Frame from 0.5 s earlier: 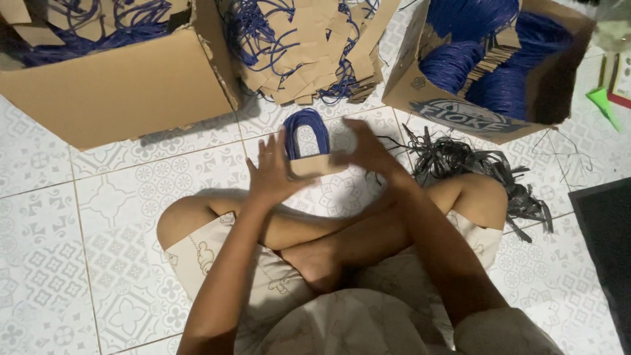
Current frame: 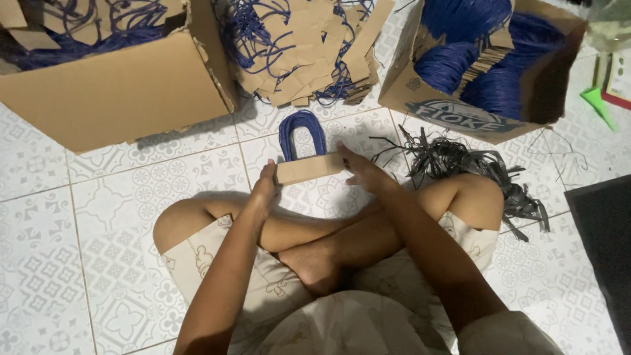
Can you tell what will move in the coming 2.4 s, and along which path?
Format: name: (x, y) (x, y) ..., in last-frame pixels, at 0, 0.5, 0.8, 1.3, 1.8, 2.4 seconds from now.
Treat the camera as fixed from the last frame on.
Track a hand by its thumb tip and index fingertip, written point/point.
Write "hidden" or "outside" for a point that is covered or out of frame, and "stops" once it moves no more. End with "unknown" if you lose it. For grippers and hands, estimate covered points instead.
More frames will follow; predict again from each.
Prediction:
left hand: (271, 156)/(268, 164) (271, 152)/(283, 163) (271, 144)/(285, 157) (274, 136)/(263, 138) (309, 96)/(309, 85) (297, 115)/(297, 101)
right hand: (336, 139)/(340, 151) (334, 136)/(333, 151) (335, 135)/(335, 151) (341, 116)/(358, 118) (306, 55)/(332, 44) (305, 67)/(329, 48)

